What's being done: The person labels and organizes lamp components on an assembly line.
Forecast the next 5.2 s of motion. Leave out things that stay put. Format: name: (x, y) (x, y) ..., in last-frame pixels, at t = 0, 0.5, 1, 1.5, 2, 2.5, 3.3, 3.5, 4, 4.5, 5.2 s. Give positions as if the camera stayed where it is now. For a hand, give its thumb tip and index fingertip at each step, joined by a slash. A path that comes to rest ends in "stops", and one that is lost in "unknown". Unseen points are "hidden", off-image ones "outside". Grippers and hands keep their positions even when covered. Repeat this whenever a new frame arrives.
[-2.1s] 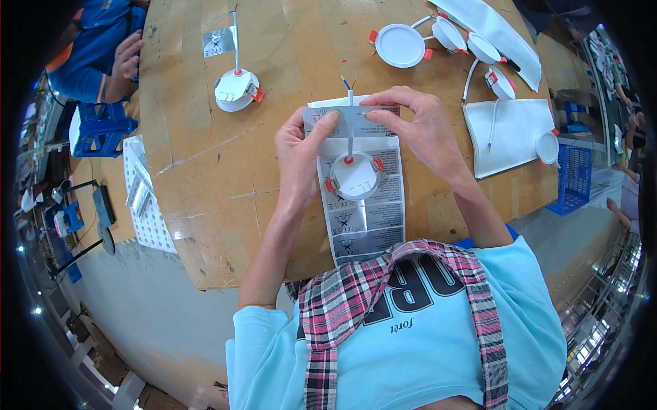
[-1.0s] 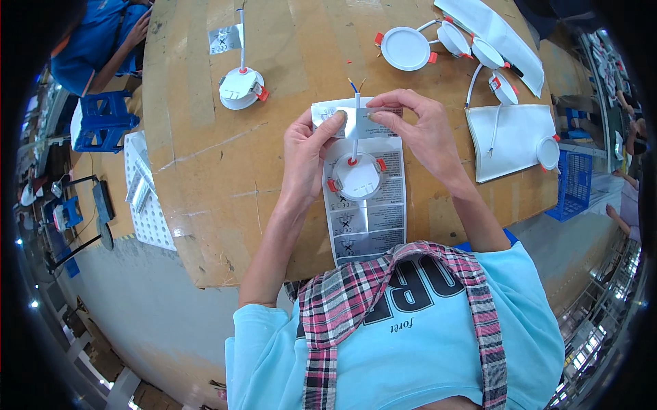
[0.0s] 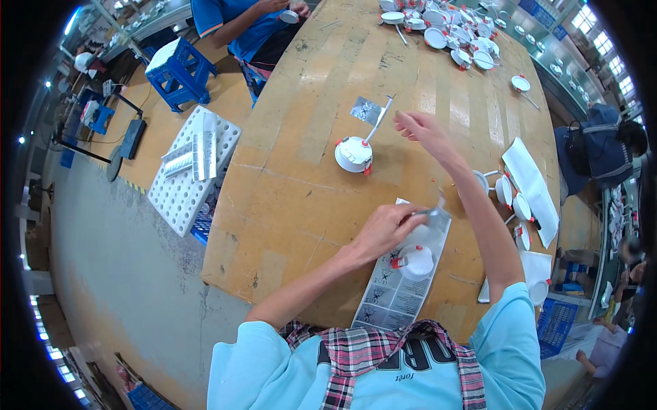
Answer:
white round downlight with tagged cable: (353, 154) (353, 154) (353, 154) (344, 108) (350, 87) (351, 73) (347, 62) (335, 58) (335, 58) (335, 58) hidden
silver printed label: (431, 216) (442, 224) (441, 232) (444, 234) (444, 234) (444, 234) (444, 234) (444, 234) (444, 234) (447, 241) (448, 233)
left hand: (422, 220)/(419, 207) (427, 228)/(430, 217) (404, 192)/(396, 171) (341, 120)/(357, 107) (348, 99)/(364, 86) (350, 87)/(363, 74) (351, 76)/(359, 59) (340, 65)/(333, 48) (356, 189)/(364, 182) (409, 240)/(402, 212) (413, 243)/(406, 214)
right hand: (402, 117)/(397, 124) (478, 176)/(470, 168) (451, 223)/(450, 228) (473, 184)/(473, 171) (376, 66)/(383, 72) (380, 58)/(383, 61) (405, 46)/(411, 52) (480, 55)/(476, 58) (502, 218)/(493, 213) (458, 248)/(460, 236) (448, 244)/(451, 232)

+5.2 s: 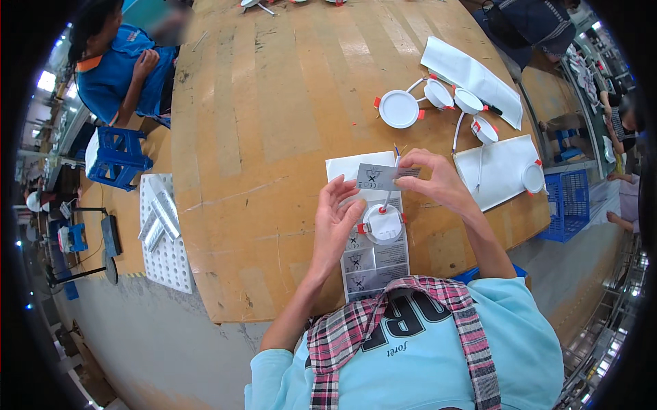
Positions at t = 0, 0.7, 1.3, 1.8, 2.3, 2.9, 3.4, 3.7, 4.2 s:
white round downlight with cable: (383, 223) (383, 224) (383, 224) (385, 227) (382, 221) (398, 220) (399, 223) (401, 224) (406, 224)
silver printed label: (388, 177) (390, 177) (391, 176) (388, 192) (378, 172) (403, 174) (397, 184) (395, 185) (393, 188)
left hand: (362, 202)/(344, 177) (390, 183)/(373, 155) (392, 187)/(377, 157) (380, 202)/(370, 176) (384, 203)/(383, 198) (401, 210)/(395, 202) (403, 212)/(397, 202) stops
right hand: (401, 185)/(400, 170) (401, 185)/(398, 175) (402, 188)/(399, 178) (406, 195)/(401, 184) (432, 173)/(430, 158) (413, 183)/(411, 173) stops

